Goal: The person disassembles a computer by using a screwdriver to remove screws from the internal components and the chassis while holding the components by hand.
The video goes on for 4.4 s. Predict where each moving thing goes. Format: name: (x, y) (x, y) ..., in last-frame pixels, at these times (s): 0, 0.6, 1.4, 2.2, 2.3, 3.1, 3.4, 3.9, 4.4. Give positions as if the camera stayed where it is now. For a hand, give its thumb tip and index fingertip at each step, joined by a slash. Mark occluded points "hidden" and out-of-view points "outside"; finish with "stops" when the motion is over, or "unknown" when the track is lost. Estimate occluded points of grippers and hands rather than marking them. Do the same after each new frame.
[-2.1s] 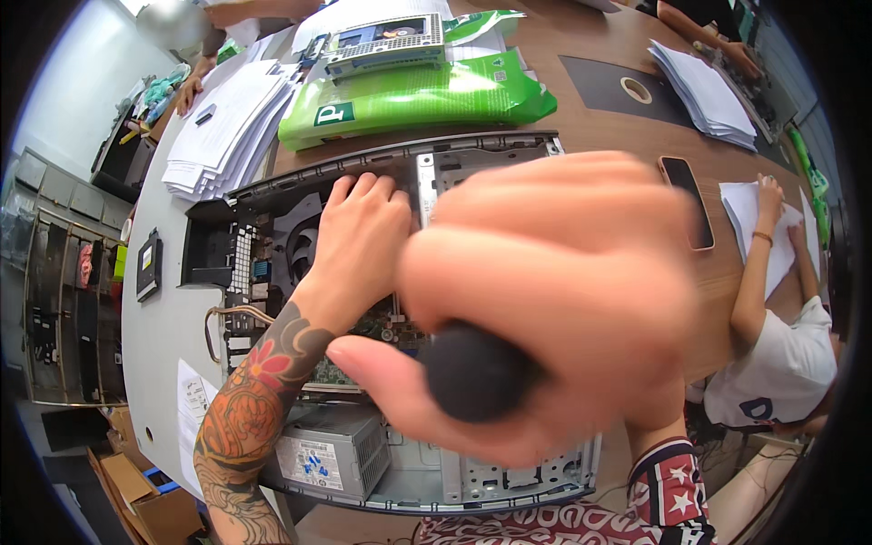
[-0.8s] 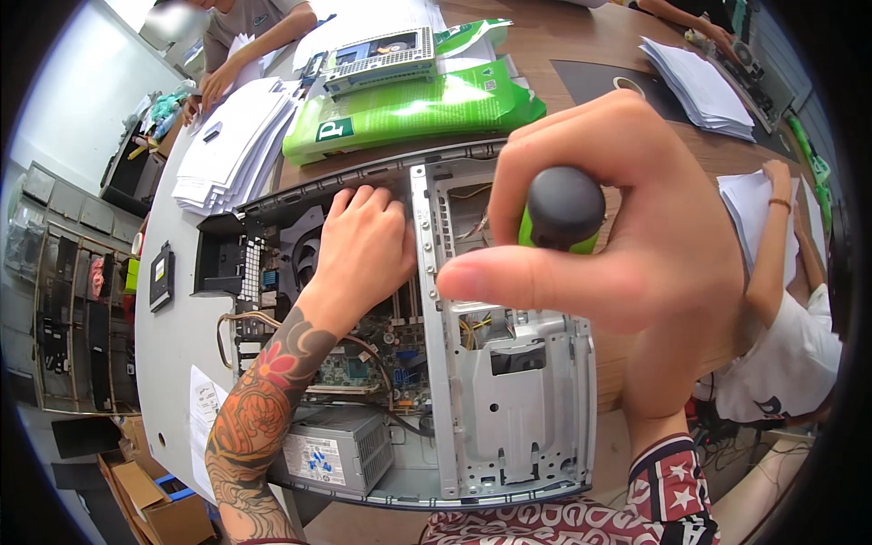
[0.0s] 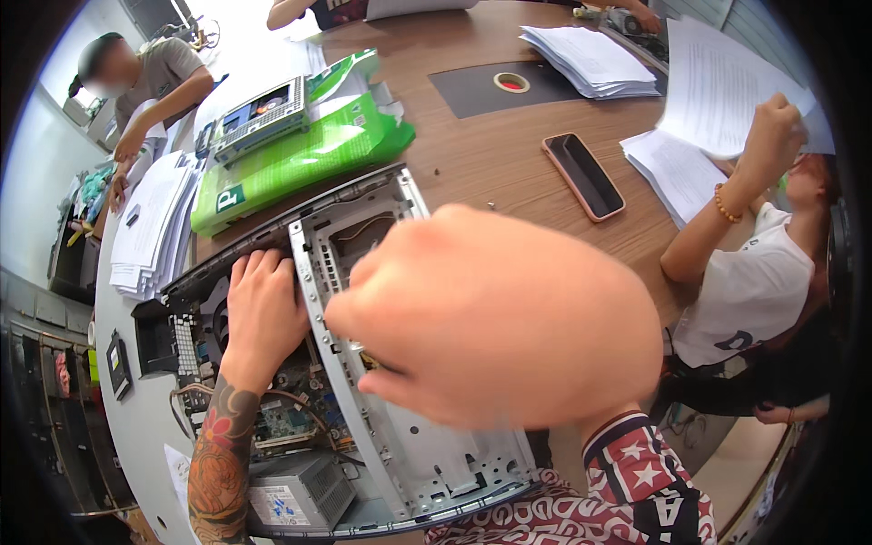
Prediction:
green and black screwdriver: (381, 362) (432, 346) (390, 359) (432, 355) stops
left hand: (301, 287)/(288, 281) (301, 287)/(285, 277) (311, 276)/(300, 276) (316, 282)/(299, 260) (323, 284)/(304, 259) (332, 277)/(325, 257) (330, 271)/(327, 252) (321, 279)/(306, 260) (296, 281)/(288, 270)
right hand: (380, 385)/(393, 346) (447, 495)/(455, 495) (415, 472)/(369, 437) (521, 306)/(467, 282) (545, 275)/(508, 260) (702, 238)/(707, 230) (700, 243)/(708, 232) (654, 273)/(655, 272) (657, 294)/(654, 293)

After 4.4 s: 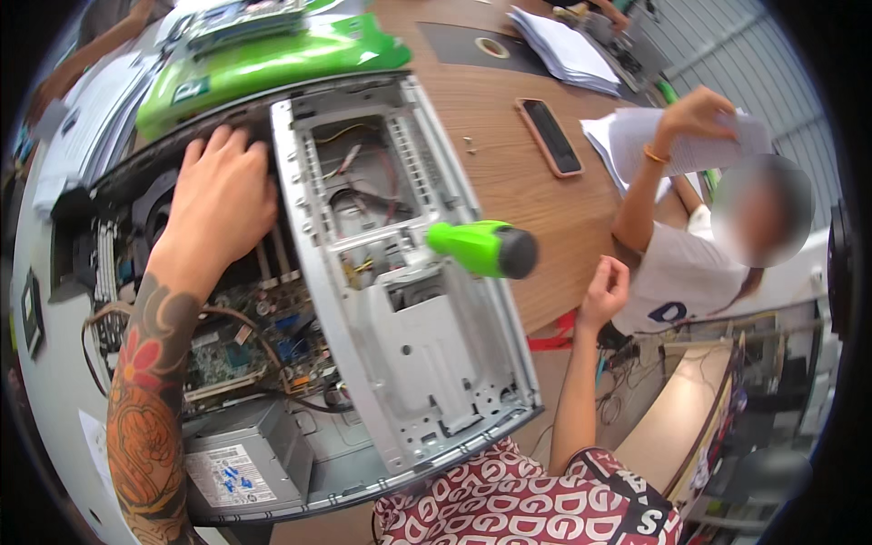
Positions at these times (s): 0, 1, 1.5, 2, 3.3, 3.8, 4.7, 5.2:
left hand: (263, 182)/(255, 170) (264, 180)/(254, 167) (270, 187)/(259, 168) (219, 207)/(212, 176) (230, 194)/(227, 151) (235, 218)/(233, 176) (272, 195)/(268, 169) (273, 199)/(271, 173)
right hand: (608, 262)/(604, 262) (452, 318)/(465, 307) (481, 328)/(491, 315) (601, 302)/(614, 299) (483, 288)/(506, 277) (470, 293)/(490, 281) (596, 325)/(591, 324) (475, 84)/(475, 85)

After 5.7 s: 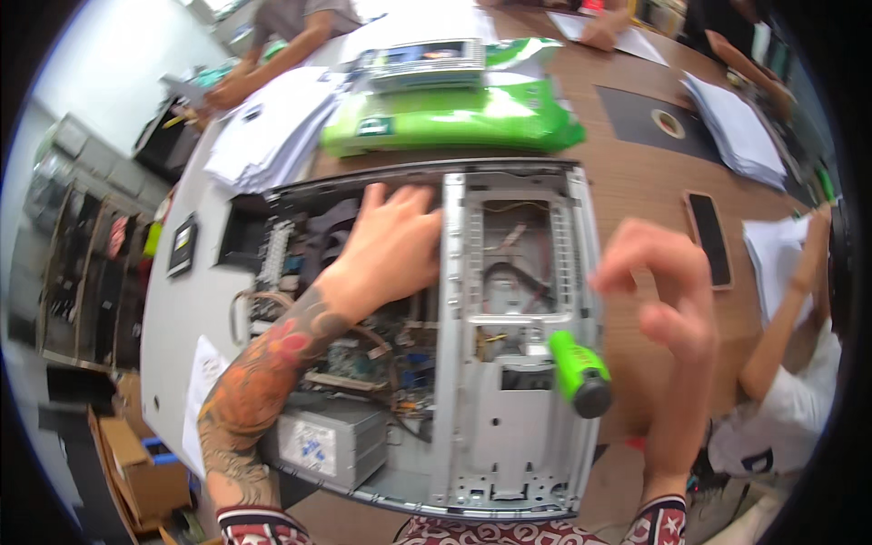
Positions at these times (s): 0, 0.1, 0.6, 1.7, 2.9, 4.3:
green and black screwdriver: (575, 367) (575, 367) (779, 247) (703, 210) (689, 278) (691, 269)
small silver screw: (633, 235) (633, 235) (633, 235) (642, 227) (646, 339) (646, 339)
left hand: (437, 253)/(436, 229) (448, 249)/(445, 225) (447, 246)/(447, 218) (442, 250)/(444, 221) (432, 231)/(425, 211) (437, 231)/(427, 212)
right hand: (618, 331)/(607, 295) (610, 427)/(592, 372) (803, 252)/(779, 234) (698, 177)/(696, 202) (677, 253)/(676, 278) (680, 242)/(675, 265)

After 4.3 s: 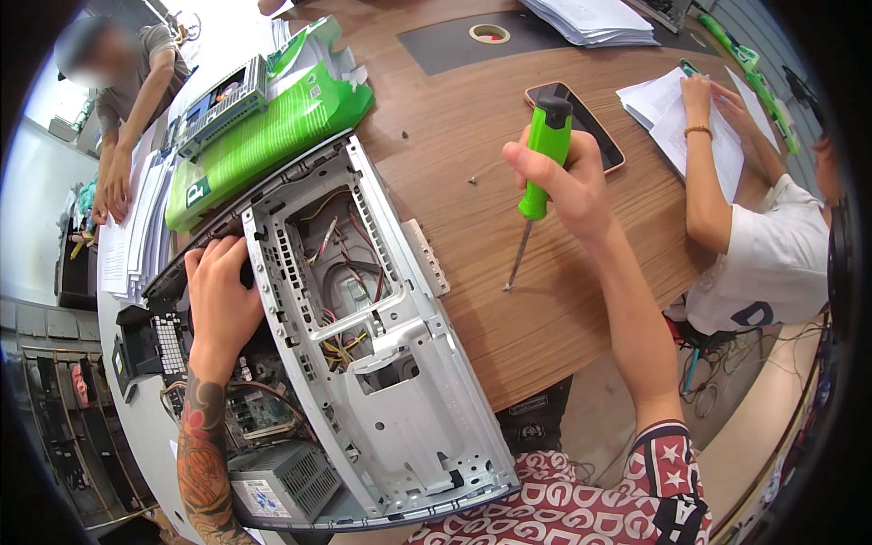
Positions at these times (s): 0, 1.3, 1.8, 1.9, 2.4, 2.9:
green and black screwdriver: (541, 174) (573, 150) (565, 146) (566, 145) (561, 149) (558, 148)
small silver screw: (505, 287) (495, 211) (471, 180) (471, 179) (459, 181) (452, 184)
right hand: (507, 152)/(522, 177) (550, 113)/(560, 139) (542, 119)/(551, 134) stops

